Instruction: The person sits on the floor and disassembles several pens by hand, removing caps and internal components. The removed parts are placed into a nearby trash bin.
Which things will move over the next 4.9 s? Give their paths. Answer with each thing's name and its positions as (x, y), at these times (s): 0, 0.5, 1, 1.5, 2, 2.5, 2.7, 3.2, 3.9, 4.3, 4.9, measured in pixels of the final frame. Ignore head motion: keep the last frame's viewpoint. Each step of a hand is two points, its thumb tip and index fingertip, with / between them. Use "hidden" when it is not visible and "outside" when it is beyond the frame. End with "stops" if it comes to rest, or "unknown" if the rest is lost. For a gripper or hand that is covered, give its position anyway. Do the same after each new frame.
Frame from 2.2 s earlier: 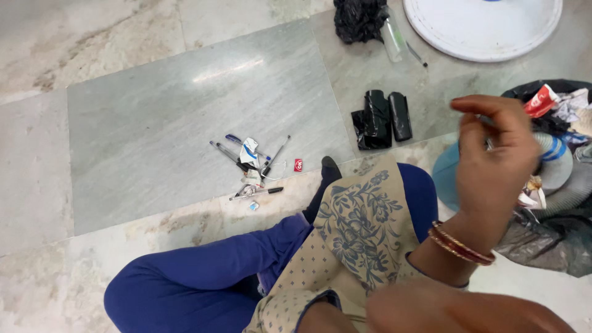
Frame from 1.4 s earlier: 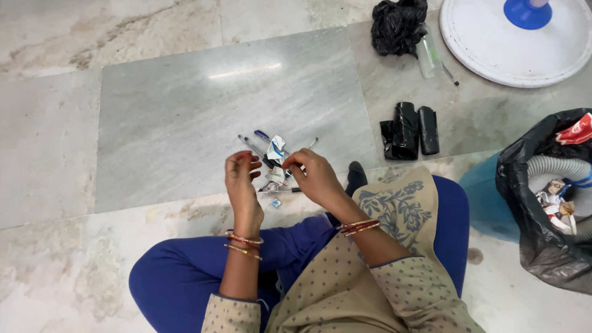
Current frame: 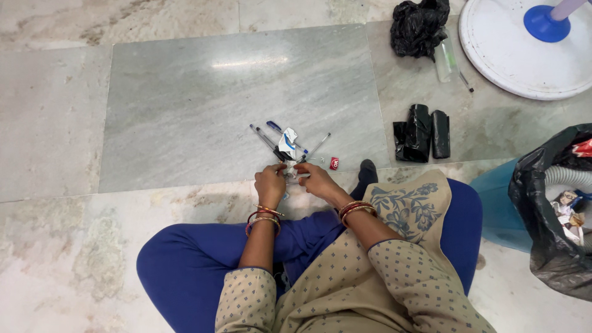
left hand: (281, 172)/(285, 168) (291, 174)/(290, 164) (283, 163)/(284, 162) (279, 162)/(279, 162) (275, 161)/(276, 161) (276, 160)/(276, 160) (269, 159)/(269, 158) (268, 159)/(269, 155) (290, 160)/(286, 152) (286, 163)/(284, 152) (281, 164)/(281, 154)
right hand: (301, 181)/(296, 168) (297, 174)/(299, 166) (304, 172)/(304, 162) (302, 170)/(301, 156) (297, 169)/(297, 162) (296, 170)/(293, 163) (295, 173)/(295, 166) (289, 170)/(292, 168) (293, 179)/(292, 157) (295, 176)/(293, 159) (302, 166)/(302, 161)

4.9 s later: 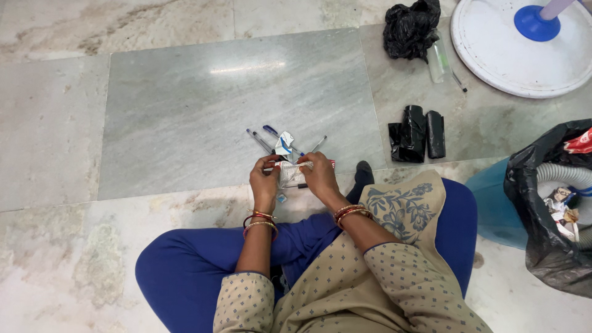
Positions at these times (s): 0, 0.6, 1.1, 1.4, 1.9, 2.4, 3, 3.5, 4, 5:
left hand: (279, 167)/(278, 157) (288, 166)/(286, 159) (285, 166)/(289, 158) (284, 166)/(285, 157) (290, 167)/(290, 157) (295, 168)/(294, 160) (290, 167)/(288, 159) (288, 167)/(287, 157) (288, 168)/(286, 155) (295, 168)/(294, 160)
right hand: (300, 168)/(300, 163) (301, 164)/(299, 159) (301, 168)/(298, 155) (301, 167)/(297, 154) (302, 160)/(303, 157) (298, 164)/(299, 161) (296, 164)/(294, 159) (291, 165)/(291, 154) (290, 168)/(291, 159) (297, 164)/(298, 161)

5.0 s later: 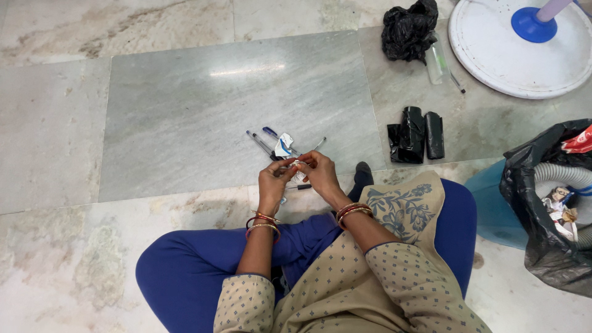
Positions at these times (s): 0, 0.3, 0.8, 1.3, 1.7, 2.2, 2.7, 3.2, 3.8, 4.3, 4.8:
left hand: (296, 168)/(295, 161) (296, 168)/(295, 163) (283, 163)/(281, 159) (284, 163)/(282, 158) (286, 164)/(285, 159) (289, 167)/(288, 163) (289, 166)/(287, 162) (289, 166)/(286, 161) (292, 173)/(293, 159) (297, 171)/(295, 158) (292, 169)/(289, 160)
right hand: (298, 164)/(299, 161) (297, 165)/(299, 164) (286, 181)/(287, 152) (294, 169)/(291, 152) (294, 168)/(290, 156) (293, 172)/(291, 160) (293, 171)/(291, 159) (294, 171)/(289, 158) (298, 167)/(295, 156) (298, 166)/(297, 155) (296, 174)/(292, 156)

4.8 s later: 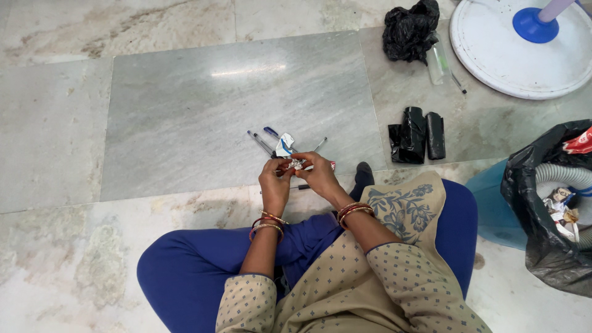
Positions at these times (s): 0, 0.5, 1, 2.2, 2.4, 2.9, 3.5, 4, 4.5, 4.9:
right hand: (297, 174)/(293, 156) (298, 169)/(295, 157) (300, 168)/(299, 161) (302, 162)/(301, 159) (300, 164)/(299, 158) (294, 172)/(294, 161) (297, 168)/(299, 162) (298, 167)/(299, 164) (299, 171)/(300, 167) (304, 163)/(304, 157)

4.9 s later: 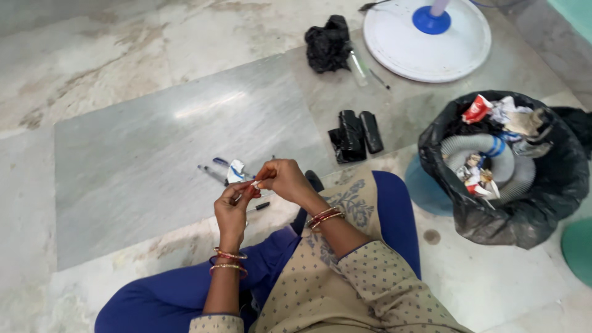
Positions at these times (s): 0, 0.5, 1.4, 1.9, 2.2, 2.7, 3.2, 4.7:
crumpled printed paper scrap: (256, 184) (349, 137) (523, 149) (512, 155) (505, 159) (494, 165) stops
left hand: (252, 187)/(253, 181) (350, 174)/(343, 138) (487, 174)/(519, 146) (488, 162)/(508, 138) (465, 144)/(478, 126) (351, 147)/(357, 137) (242, 178)/(245, 172) (241, 211)/(241, 202)
right hand: (259, 184)/(259, 179) (353, 140)/(355, 132) (518, 157)/(529, 149) (519, 157)/(531, 141) (495, 125)/(503, 115) (375, 126)/(368, 117) (275, 171)/(268, 167) (262, 219)/(247, 209)

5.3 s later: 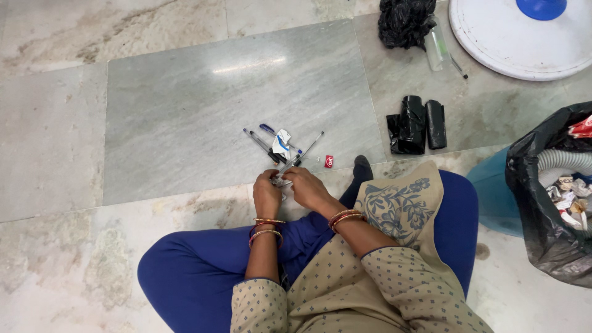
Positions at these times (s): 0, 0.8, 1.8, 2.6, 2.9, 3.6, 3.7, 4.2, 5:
small silvery wrapper scrap: (281, 179) (288, 169) (294, 167) (296, 169) (291, 167) (287, 169) (288, 168) stops
left hand: (272, 184)/(275, 171) (285, 173)/(284, 168) (290, 170)/(292, 165) (297, 174)/(294, 163) (292, 171)/(290, 164) stops
right hand: (294, 188)/(284, 177) (289, 171)/(292, 162) (296, 168)/(297, 162) (296, 165)/(298, 162) (295, 166)/(295, 163) (288, 168)/(291, 161) (288, 170)/(291, 162) (296, 166)/(296, 163) (297, 167)/(294, 163)

